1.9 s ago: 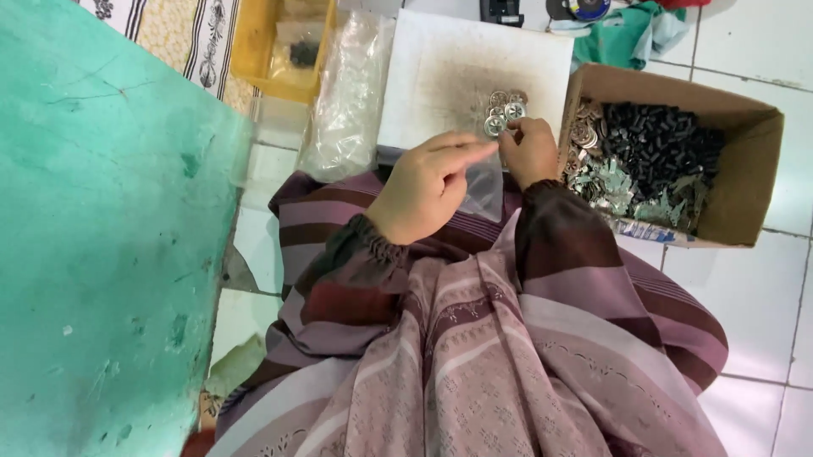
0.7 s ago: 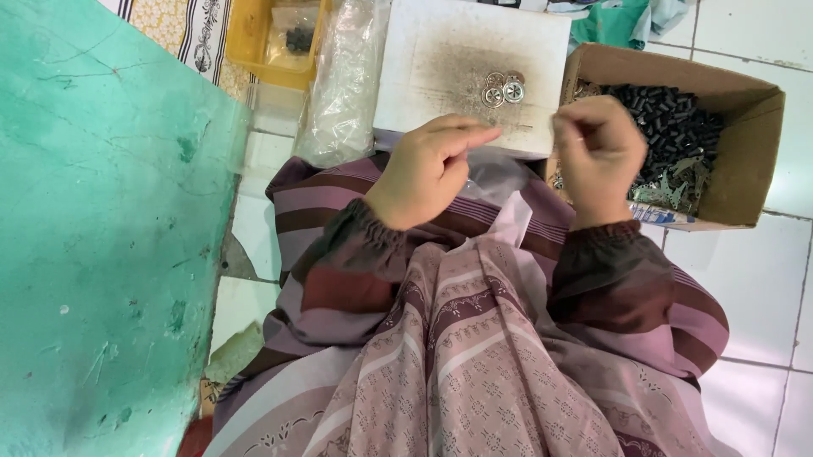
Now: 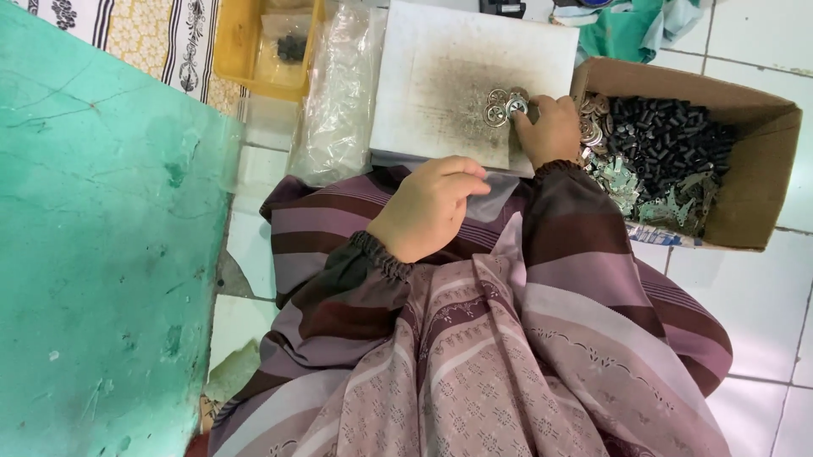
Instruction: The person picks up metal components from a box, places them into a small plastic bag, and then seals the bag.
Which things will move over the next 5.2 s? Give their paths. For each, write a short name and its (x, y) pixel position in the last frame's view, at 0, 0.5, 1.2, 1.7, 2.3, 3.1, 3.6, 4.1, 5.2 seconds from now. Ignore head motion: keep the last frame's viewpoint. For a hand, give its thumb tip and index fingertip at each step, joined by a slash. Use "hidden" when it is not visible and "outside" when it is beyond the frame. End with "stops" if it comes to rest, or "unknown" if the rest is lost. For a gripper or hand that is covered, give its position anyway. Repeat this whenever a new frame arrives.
small clear plastic bag: (489, 198) (477, 213) (479, 218) (465, 205) (460, 217) (478, 226) (474, 201) (471, 200) (451, 202)
round silver metal disc: (517, 109) (532, 115) hidden hidden hidden hidden hidden hidden hidden
round silver metal disc: (518, 96) (518, 96) (518, 96) (518, 96) (518, 96) (518, 96) (520, 98) (518, 118) hidden
left hand: (461, 184)/(488, 187) (460, 196)/(490, 177) (458, 201)/(497, 181) (442, 190)/(479, 169) (442, 194)/(476, 174) (449, 206)/(498, 187) (453, 194)/(486, 166) (448, 183)/(483, 161) (426, 177)/(469, 150)
right hand: (522, 113)/(538, 104) (542, 113)/(550, 106) (571, 132)/(570, 122) (494, 116)/(520, 118) (502, 116)/(509, 114) (574, 127)/(582, 124) (528, 112)/(523, 85) (534, 120)/(531, 110) (505, 106)/(510, 84)

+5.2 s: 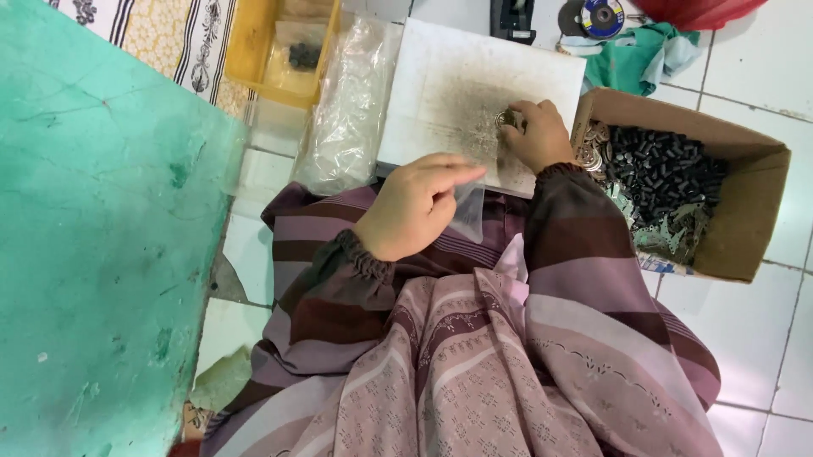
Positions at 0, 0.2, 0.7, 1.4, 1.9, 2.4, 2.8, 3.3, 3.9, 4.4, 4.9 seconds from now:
small clear plastic bag: (466, 211) (462, 200) (462, 199) (487, 237) (502, 251) (577, 277) (536, 269) (513, 203) (532, 97) (504, 134) (497, 141)
left hand: (443, 186)/(487, 163) (439, 179)/(480, 157) (442, 181)/(480, 161) (470, 202)/(516, 197) (514, 246)/(513, 233) (567, 248)/(558, 256) (512, 251)/(516, 252) (501, 176)/(517, 141) (505, 95)/(522, 93) (476, 144)/(493, 140) (497, 134)/(503, 92)
right hand: (511, 126)/(517, 106) (508, 119)/(515, 101) (506, 124)/(514, 111) (536, 240)/(505, 233) (553, 245)/(552, 235) (636, 270)/(633, 275) (589, 253)/(603, 233) (567, 182)/(570, 179) (561, 118)/(562, 113) (543, 152)/(534, 143) (502, 127)/(514, 94)

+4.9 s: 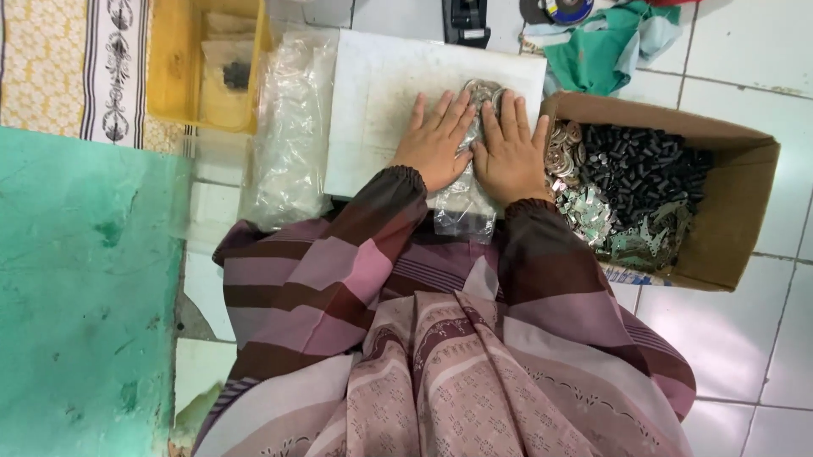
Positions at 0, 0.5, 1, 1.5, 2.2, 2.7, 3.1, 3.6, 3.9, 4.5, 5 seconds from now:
left hand: (471, 151)/(474, 104) (474, 162)/(484, 109) (467, 180)/(478, 124) (468, 203)/(481, 127) (439, 225)/(474, 196) (451, 217)/(466, 201) (457, 221)/(466, 203) (443, 213)/(457, 198) (446, 207)/(463, 194) (457, 211)/(468, 198) (457, 214)/(463, 204)
right hand: (476, 144)/(487, 104) (472, 146)/(493, 101) (471, 148)/(490, 100) (473, 196)/(493, 141) (510, 213)/(491, 200) (496, 219)/(491, 210) (478, 238)/(490, 208) (436, 245)/(441, 232) (441, 226)/(447, 234) (510, 228)/(505, 225) (492, 215)/(490, 212)

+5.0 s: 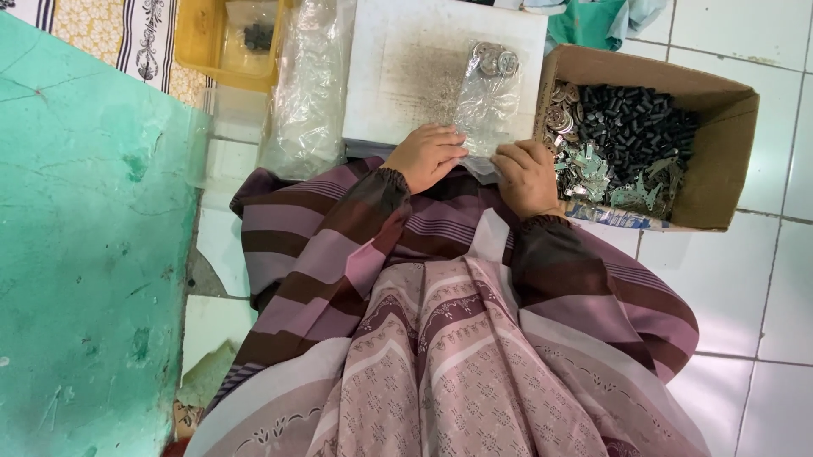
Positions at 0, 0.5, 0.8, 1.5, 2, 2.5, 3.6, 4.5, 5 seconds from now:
small clear plastic bag: (488, 107) (489, 109) (489, 107) (488, 102) (488, 100) (488, 98) (490, 120) (493, 116) (488, 130)
left hand: (460, 159)/(465, 151) (465, 160)/(465, 154) (464, 142)/(466, 139) (471, 128)/(472, 114) (472, 151)/(471, 139) (480, 139)/(470, 131) (469, 134)/(476, 122) (473, 148)/(474, 146) (483, 163)/(479, 150)
right hand: (493, 160)/(491, 157) (508, 160)/(504, 152) (509, 152)/(518, 137) (505, 147)/(511, 145) (499, 148)/(502, 139) (503, 148)/(497, 140) (509, 150)/(512, 139) (498, 161)/(499, 148) (505, 161)/(501, 156)

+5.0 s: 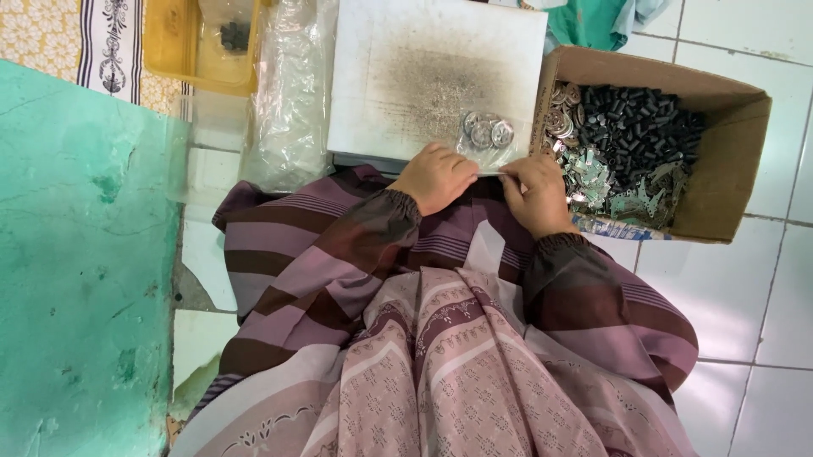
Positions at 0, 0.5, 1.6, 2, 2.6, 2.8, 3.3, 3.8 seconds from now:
left hand: (481, 178)/(477, 163) (467, 155)/(472, 149) (465, 184)/(487, 154) (459, 178)/(488, 153) (448, 179)/(482, 153) (451, 178)/(482, 154) (459, 175)/(483, 147) (464, 177)/(481, 156)
right hand: (505, 175)/(501, 170) (505, 163)/(511, 149) (470, 192)/(494, 149) (465, 192)/(494, 145) (469, 191)/(505, 145) (470, 193)/(504, 145) (472, 189)/(506, 146) (510, 23)/(512, 13)

